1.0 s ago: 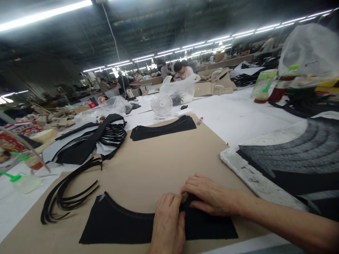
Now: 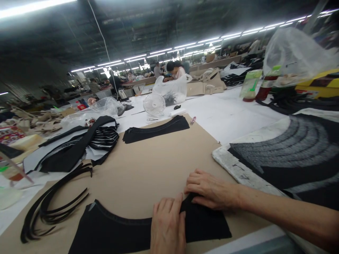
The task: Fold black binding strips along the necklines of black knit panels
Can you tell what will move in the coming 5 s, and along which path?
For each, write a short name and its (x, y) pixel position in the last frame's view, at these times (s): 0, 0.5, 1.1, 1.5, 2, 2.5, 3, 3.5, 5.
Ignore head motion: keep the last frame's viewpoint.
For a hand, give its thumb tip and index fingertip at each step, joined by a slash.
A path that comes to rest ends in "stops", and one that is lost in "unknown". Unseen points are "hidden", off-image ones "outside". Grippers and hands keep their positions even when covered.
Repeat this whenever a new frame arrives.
black knit panel: (148, 236) (151, 234) (153, 230) (154, 229) (156, 227) (160, 225) (157, 225) (156, 227) (143, 244)
black binding strip: (147, 221) (149, 220) (150, 220) (150, 220) (151, 219) (154, 218) (152, 218) (151, 220) (140, 235)
left hand: (177, 211)/(183, 195) (181, 217)/(190, 200) (184, 215)/(192, 194) (183, 213)/(193, 194) (186, 211)/(197, 191) (192, 206)/(200, 190) (191, 207)/(199, 189) (187, 209)/(196, 192) (195, 215)/(195, 213)
right hand: (194, 201)/(188, 197) (196, 197)/(198, 198) (202, 192)/(201, 194) (204, 191)/(200, 193) (207, 190)/(205, 193) (213, 182)/(206, 185) (214, 188)/(200, 188) (209, 195)/(196, 193) (208, 211)/(206, 204)

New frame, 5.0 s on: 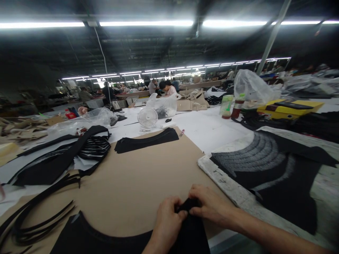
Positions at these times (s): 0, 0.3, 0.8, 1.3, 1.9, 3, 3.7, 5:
black knit panel: (135, 246) (130, 245) (122, 248) (189, 216) (142, 244) (154, 224) (154, 226) hidden
black binding strip: (132, 238) (129, 238) (123, 240) (131, 238) (139, 236) (146, 230) (146, 231) hidden
left hand: (183, 215)/(183, 212) (180, 201)/(181, 197) (180, 200)/(187, 203) (173, 193)/(178, 196) (184, 222)/(192, 214) (186, 221)/(194, 204) (184, 211)/(190, 191) unknown
right hand: (194, 210)/(192, 205) (188, 206)/(192, 211) (188, 210)/(188, 218) (192, 208)/(193, 212) (204, 206)/(196, 205) (208, 212)/(194, 203) (211, 214)/(196, 207) unknown

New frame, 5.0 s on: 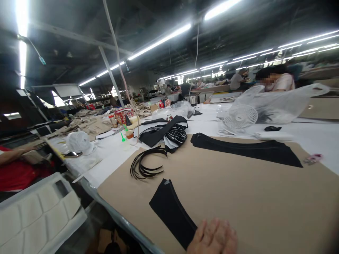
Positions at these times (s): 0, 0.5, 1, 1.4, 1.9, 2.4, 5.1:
black knit panel: hidden hidden (237, 192) (238, 151) (231, 145) (236, 150) (236, 150)
black binding strip: hidden hidden (240, 188) (241, 142) (233, 140) hidden hidden

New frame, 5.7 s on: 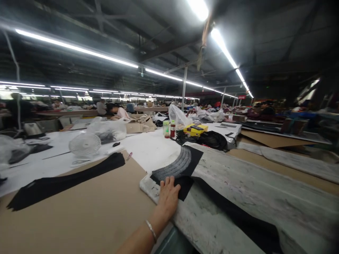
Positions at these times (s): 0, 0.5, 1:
black knit panel: (225, 205) (174, 175) (116, 237)
left hand: (174, 190)/(179, 192) (130, 184)/(137, 184) outside

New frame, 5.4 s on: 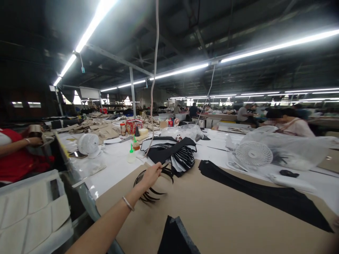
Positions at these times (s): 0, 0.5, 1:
black binding strip: (167, 170) (175, 184) (163, 191)
left hand: (166, 171)/(165, 171) (179, 173)/(177, 174) (172, 171)/(170, 173)

